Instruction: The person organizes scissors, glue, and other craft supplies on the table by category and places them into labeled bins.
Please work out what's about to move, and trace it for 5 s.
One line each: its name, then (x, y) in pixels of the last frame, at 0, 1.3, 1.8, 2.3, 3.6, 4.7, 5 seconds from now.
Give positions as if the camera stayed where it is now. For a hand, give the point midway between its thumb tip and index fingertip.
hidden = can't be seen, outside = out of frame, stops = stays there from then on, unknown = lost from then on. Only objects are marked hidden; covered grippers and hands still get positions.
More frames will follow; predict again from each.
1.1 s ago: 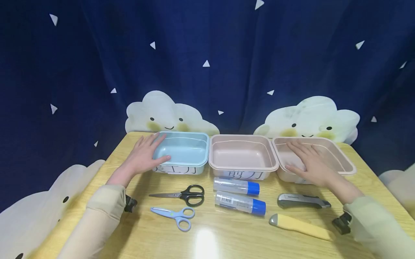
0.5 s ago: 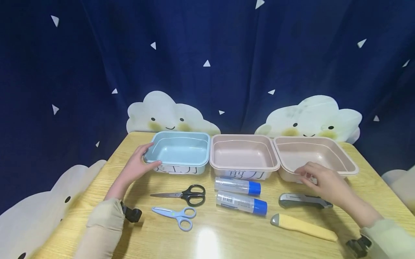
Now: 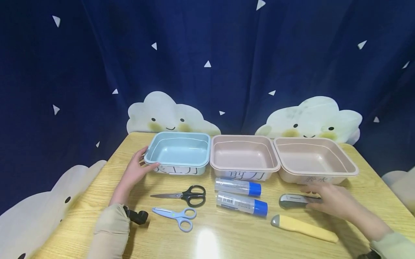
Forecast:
gray and black utility knife: (305, 201) (291, 191) (260, 173) (225, 161) (189, 149) (182, 155) (182, 155)
right hand: (304, 198) (298, 191) (270, 173) (236, 161) (199, 148) (190, 154) (190, 156)

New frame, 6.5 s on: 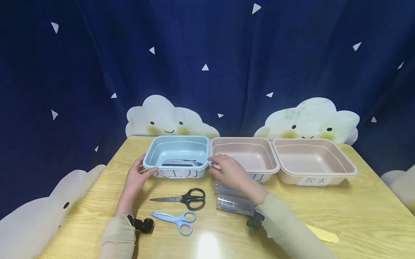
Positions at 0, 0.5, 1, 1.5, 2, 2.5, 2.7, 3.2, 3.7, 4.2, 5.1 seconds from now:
yellow utility knife: (313, 231) (313, 231) (313, 231) (313, 231) (313, 231) (300, 232) (299, 232) (298, 228) (294, 213) (288, 196) (233, 169)
right hand: (210, 164) (231, 176) (252, 183) (273, 199) (289, 223) (308, 234) (314, 236) (318, 236) (315, 217) (309, 198) (260, 173)

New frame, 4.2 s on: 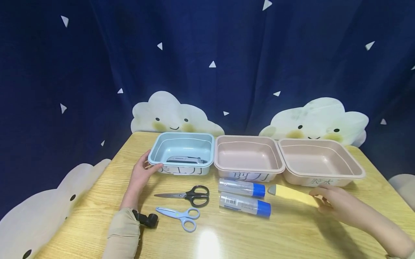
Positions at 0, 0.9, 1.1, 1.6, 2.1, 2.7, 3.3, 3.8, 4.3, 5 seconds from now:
yellow utility knife: (299, 196) (245, 169) (238, 163) (217, 158) (203, 154) (193, 150) (186, 151) (187, 153) (188, 155) (190, 156)
right hand: (315, 200) (266, 173) (257, 169) (233, 161) (219, 158) (208, 155) (200, 155) (197, 154) (196, 155) (189, 183)

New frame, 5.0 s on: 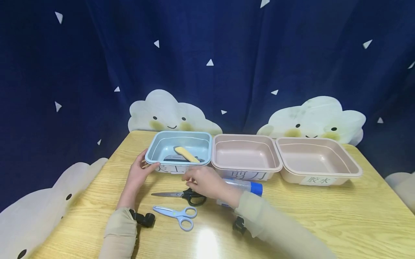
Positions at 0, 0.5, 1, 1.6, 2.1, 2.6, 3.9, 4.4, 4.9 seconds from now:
light blue scissors: (178, 215) (178, 215) (178, 215) (184, 206) (197, 194) (215, 175) (245, 158) (244, 160) (243, 163)
right hand: (186, 182) (184, 210) (184, 218) (192, 209) (205, 194) (222, 176) (252, 157) (250, 158) (248, 157)

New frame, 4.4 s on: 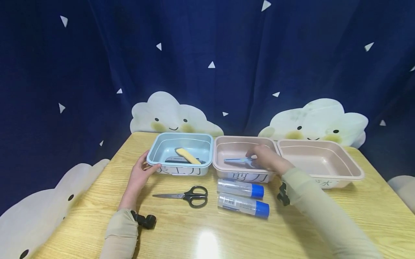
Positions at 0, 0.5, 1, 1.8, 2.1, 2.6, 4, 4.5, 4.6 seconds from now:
black-handled scissors: (184, 196) (184, 196) (184, 196) (184, 196) (184, 196) (184, 196) (185, 201) (184, 206) (183, 207)
right hand: (251, 160) (249, 159) (237, 159) (214, 172) (204, 178) (195, 191) (193, 206) (196, 210) (196, 210)

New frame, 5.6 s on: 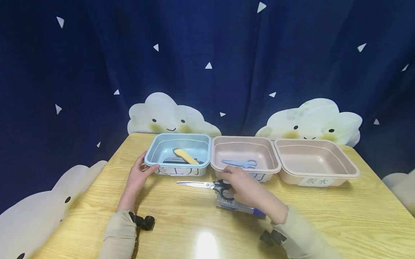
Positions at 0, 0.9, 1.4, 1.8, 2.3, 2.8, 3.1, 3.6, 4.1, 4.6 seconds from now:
black-handled scissors: (212, 186) (245, 157) (243, 158) (243, 164) stops
right hand: (225, 184) (259, 156) (254, 156) (255, 158) (255, 159) (254, 157) (254, 161) (249, 173) (239, 196) (236, 206)

